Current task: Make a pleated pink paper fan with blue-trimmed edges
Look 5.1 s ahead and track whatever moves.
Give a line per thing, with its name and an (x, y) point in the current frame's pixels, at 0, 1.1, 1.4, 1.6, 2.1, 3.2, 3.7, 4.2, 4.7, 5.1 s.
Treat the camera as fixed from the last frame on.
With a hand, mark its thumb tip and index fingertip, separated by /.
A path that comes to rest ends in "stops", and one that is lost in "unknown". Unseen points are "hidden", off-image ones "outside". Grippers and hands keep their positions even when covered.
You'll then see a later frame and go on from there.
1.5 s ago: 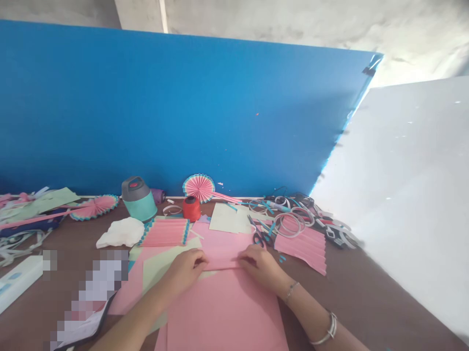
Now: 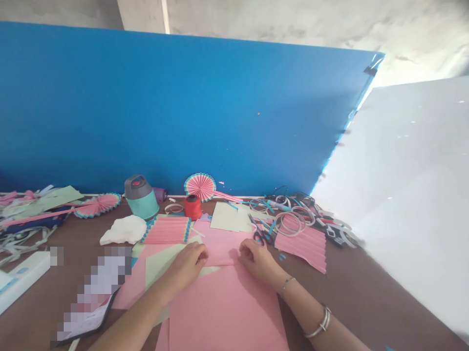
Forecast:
pleated pink paper strip with blue ends: (222, 262) (224, 229) (217, 236) (217, 236) (227, 260) (222, 262) stops
left hand: (201, 259)/(208, 262) (198, 249)/(205, 249) (220, 252)/(223, 250) (213, 247)/(217, 252) (215, 263)/(225, 262) (204, 258)/(203, 266) (203, 256)/(203, 264) (201, 258)/(203, 264) (203, 259)/(217, 259) (194, 259)/(210, 268)
right hand: (245, 258)/(241, 256) (243, 251)/(236, 246) (235, 263)/(224, 256) (231, 270)/(223, 260) (239, 262)/(232, 262) (237, 253)/(244, 263) (237, 252)/(246, 263) (237, 253)/(245, 263) (241, 256)/(235, 253) (248, 262)/(235, 265)

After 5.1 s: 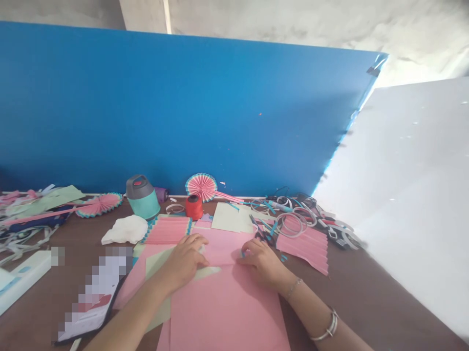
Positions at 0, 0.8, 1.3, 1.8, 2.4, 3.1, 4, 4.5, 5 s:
pleated pink paper strip with blue ends: (223, 262) (217, 237) (217, 243) (227, 263) (227, 270) (225, 265) stops
left hand: (195, 259)/(212, 268) (221, 252)/(225, 250) (208, 249)/(214, 246) (217, 265)/(220, 270) (215, 270)/(218, 278) (208, 260)/(214, 270) (207, 260)/(211, 268) (206, 262)/(217, 265) (195, 262)/(213, 273)
right hand: (249, 263)/(236, 266) (234, 263)/(225, 258) (241, 271)/(227, 262) (237, 265)/(235, 261) (243, 269)/(234, 270) (246, 260)/(239, 265) (246, 260)/(243, 261) (246, 259)/(240, 260) (248, 265)/(236, 269)

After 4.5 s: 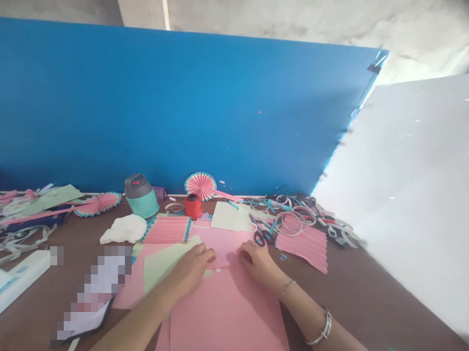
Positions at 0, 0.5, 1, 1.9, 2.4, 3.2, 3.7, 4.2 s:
pleated pink paper strip with blue ends: (224, 264) (221, 263) (223, 237) (223, 248) (226, 266) (224, 263) stops
left hand: (206, 261)/(216, 265) (194, 262)/(212, 272) (191, 248)/(200, 245) (212, 254)/(217, 254) (215, 265)/(218, 273) (210, 261)/(213, 272) (207, 261)/(209, 269) (204, 262)/(210, 265)
right hand: (246, 258)/(239, 259) (247, 264)/(235, 268) (246, 253)/(237, 250) (236, 273)/(221, 263) (239, 265)/(237, 268) (242, 258)/(235, 263) (241, 257)/(241, 263) (242, 257)/(243, 257)

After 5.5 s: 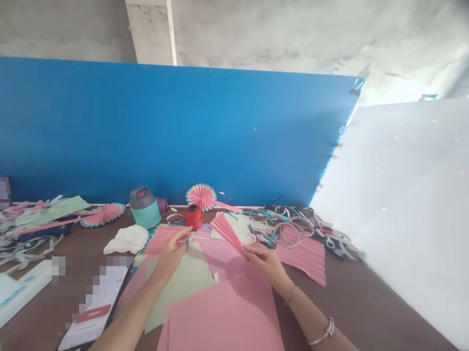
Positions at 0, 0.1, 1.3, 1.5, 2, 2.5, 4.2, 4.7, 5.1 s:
pleated pink paper strip with blue ends: (229, 235) (234, 232) (218, 250) (218, 250) (221, 248) (229, 238) (232, 246) (230, 239) (224, 239)
pleated pink paper sheet with blue edges: (165, 240) (165, 240) (165, 240) (165, 240) (165, 240) (168, 240) (222, 264) (210, 259) (211, 260)
left hand: (191, 241)/(194, 229) (200, 239)/(200, 232) (214, 240)/(218, 237) (212, 238)/(215, 236) (212, 239)/(215, 233) (183, 246)/(186, 244) (233, 254)/(230, 247) (213, 239)/(213, 237) (212, 238)/(209, 254)
right hand: (246, 254)/(240, 252) (248, 250)/(241, 247) (222, 257)/(226, 262) (224, 257)/(229, 264) (230, 254)/(228, 259) (234, 245)/(234, 254) (223, 257)/(221, 257) (229, 252)/(230, 256) (229, 254)/(224, 248)

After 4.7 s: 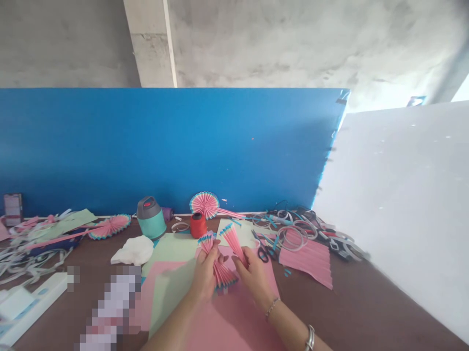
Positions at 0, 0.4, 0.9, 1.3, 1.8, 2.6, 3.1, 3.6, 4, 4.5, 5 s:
pleated pink paper strip with blue ends: (235, 245) (229, 244) (225, 249) (219, 251) (217, 252) (212, 259) (212, 260) (214, 258) (215, 254) stops
pleated pink paper sheet with blue edges: (217, 263) (217, 265) (217, 264) (215, 260) (214, 257) (209, 260) (209, 261) (211, 259) (211, 256) stops
left hand: (218, 244)/(219, 243) (218, 244)/(216, 260) (216, 245)/(219, 249) (224, 249)/(223, 249) (222, 247)/(222, 249) (207, 239)/(206, 247) (209, 239)/(207, 248) (209, 240)/(208, 239) stops
right hand: (235, 257)/(236, 262) (235, 260)/(229, 254) (230, 263)/(226, 252) (226, 269)/(221, 258) (224, 268)/(219, 256) (221, 282)/(215, 265) (225, 280)/(214, 262) (225, 273)/(218, 260) (226, 268)/(224, 260) (228, 262)/(224, 254) (232, 265)/(225, 264)

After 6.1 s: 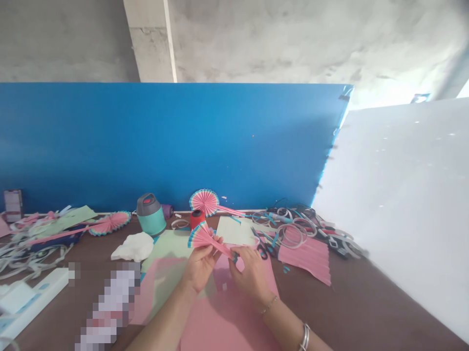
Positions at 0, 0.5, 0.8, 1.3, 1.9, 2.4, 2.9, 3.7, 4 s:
left hand: (213, 246)/(211, 229) (215, 245)/(213, 236) (214, 245)/(211, 237) (212, 244)/(208, 228) (218, 247)/(215, 234) (218, 246)/(216, 239) (215, 245)/(217, 232) (208, 244)/(209, 236) (208, 245)/(210, 235)
right hand: (235, 258)/(230, 255) (234, 257)/(233, 249) (237, 254)/(236, 256) (237, 257)/(232, 258) (239, 252)/(236, 253) (238, 253)/(236, 239) (236, 254)/(233, 256) (234, 260)/(230, 262) (234, 259)/(230, 259)

